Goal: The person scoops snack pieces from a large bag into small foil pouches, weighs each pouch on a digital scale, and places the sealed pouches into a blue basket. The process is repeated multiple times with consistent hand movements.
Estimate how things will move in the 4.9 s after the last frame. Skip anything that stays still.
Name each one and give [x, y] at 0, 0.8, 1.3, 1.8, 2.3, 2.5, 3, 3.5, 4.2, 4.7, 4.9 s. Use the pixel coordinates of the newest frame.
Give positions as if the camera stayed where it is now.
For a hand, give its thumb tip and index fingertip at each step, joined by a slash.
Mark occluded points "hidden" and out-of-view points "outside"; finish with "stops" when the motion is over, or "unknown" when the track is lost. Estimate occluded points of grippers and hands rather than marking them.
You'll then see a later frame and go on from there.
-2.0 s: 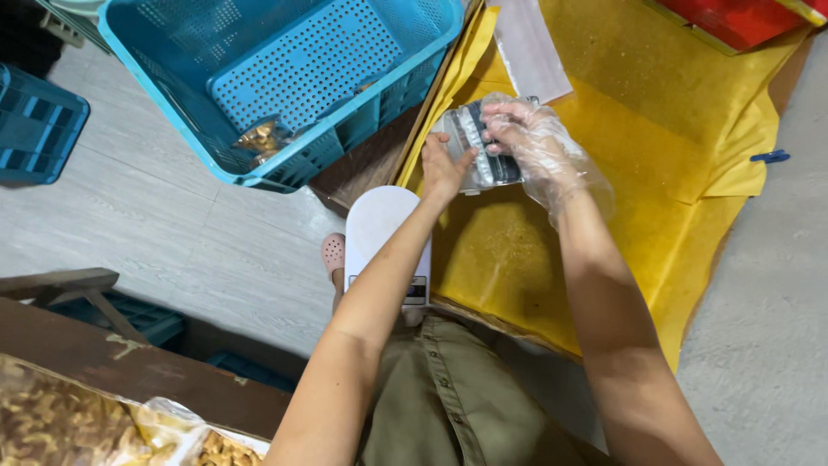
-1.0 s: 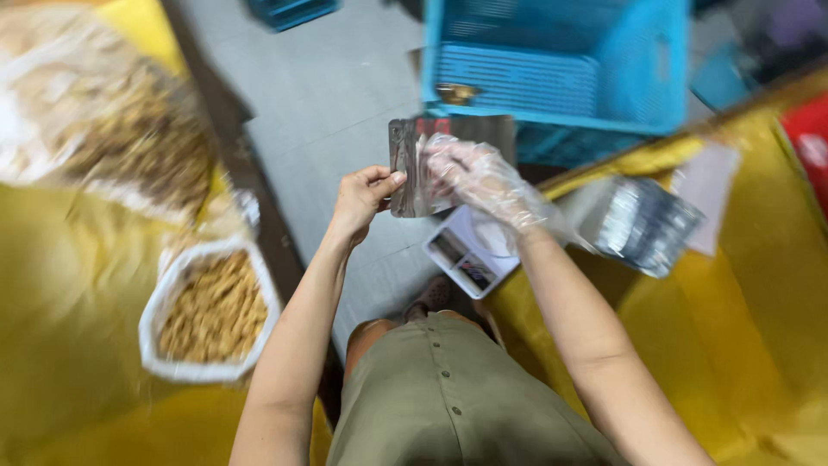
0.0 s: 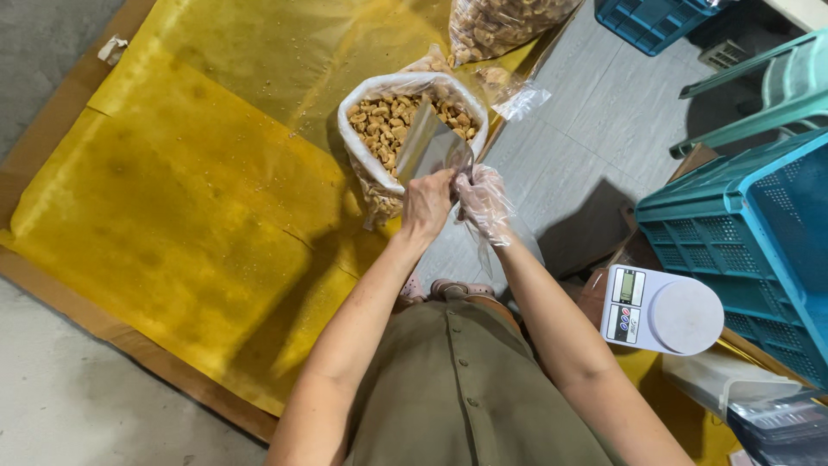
silver foil pouch: [433, 149] [396, 158] [376, 127] [369, 117] [366, 115] [364, 117] [360, 118] [360, 113] [361, 118] [351, 125] [348, 121]
left hand: [444, 177]/[453, 167] [341, 173]/[327, 153] [309, 160]/[303, 153] [322, 155]/[320, 150] [319, 159]/[322, 151] [320, 157]/[324, 151] [314, 164]/[317, 159] [306, 170]/[310, 161] [310, 167]/[310, 162] [307, 179]/[304, 176] [318, 165]/[309, 164]
right hand: [458, 174]/[456, 187] [421, 170]/[406, 158] [448, 128]/[437, 122] [408, 98]/[403, 100] [412, 100]/[409, 96] [404, 104]/[401, 100] [404, 100]/[398, 92] [408, 81]/[406, 86] [404, 79]/[402, 88] [404, 101]/[388, 92] [386, 98]/[384, 60]

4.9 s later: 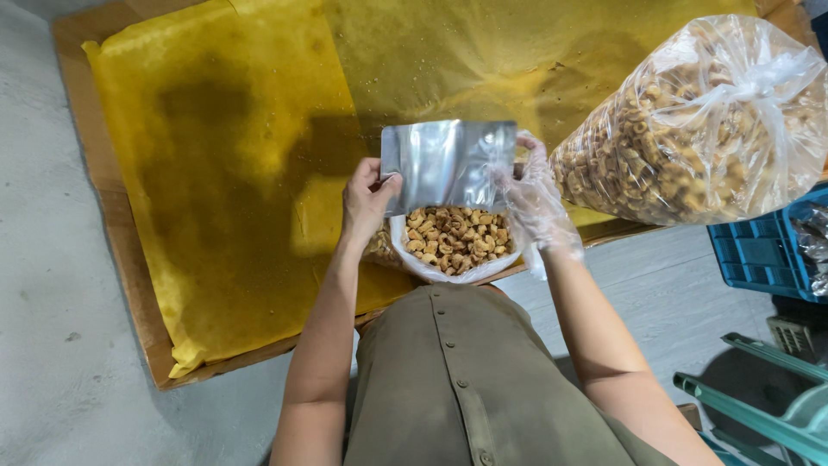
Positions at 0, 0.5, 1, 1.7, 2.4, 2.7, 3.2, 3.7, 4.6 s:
silver foil pouch: [448, 166] [462, 157] [449, 151] [453, 151] [444, 160] [431, 178] [422, 168] [431, 189] [441, 174]
left hand: [397, 178]/[390, 171] [459, 181]/[452, 160] [453, 189]/[449, 164] [443, 179]/[447, 160] [421, 186]/[431, 170] [392, 179]/[400, 162] [344, 188]/[358, 171] [379, 182]/[374, 189] [359, 185]/[366, 188]
right hand: [491, 175]/[512, 145] [469, 184]/[461, 175] [460, 176]/[455, 170] [462, 174]/[454, 167] [467, 177]/[451, 170] [459, 191]/[446, 179] [489, 175]/[477, 163] [476, 194]/[460, 183] [506, 183]/[495, 165]

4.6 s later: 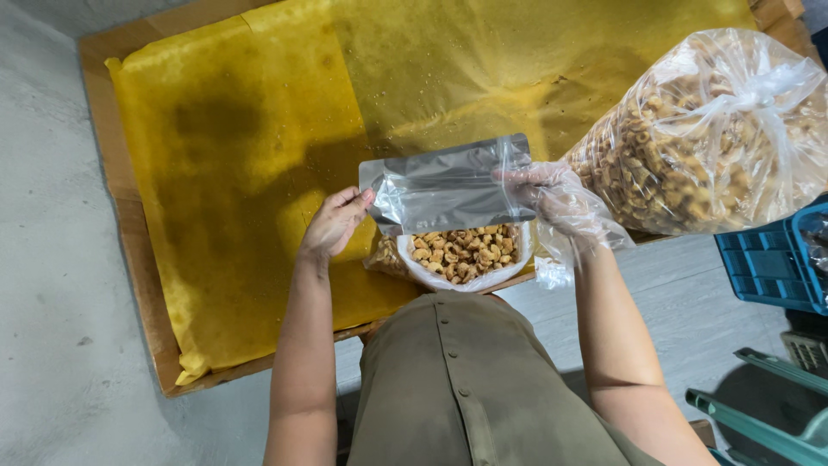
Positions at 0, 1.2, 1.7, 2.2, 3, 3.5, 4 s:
silver foil pouch: [448, 185] [453, 167] [429, 166] [415, 162] [417, 171] [465, 180] [494, 207]
handful of snack pieces: hidden hidden hidden hidden [470, 204] [503, 212] [543, 199]
left hand: [367, 195]/[374, 198] [436, 183]/[450, 149] [408, 178]/[409, 148] [396, 174]/[396, 144] [394, 181]/[405, 146] [447, 196]/[470, 163] [492, 232]/[503, 191]
right hand: [511, 194]/[500, 177] [582, 175]/[578, 156] [542, 173]/[544, 171] [432, 182]/[437, 151] [452, 222]/[452, 200] [489, 213]/[499, 202] [552, 193]/[552, 189]

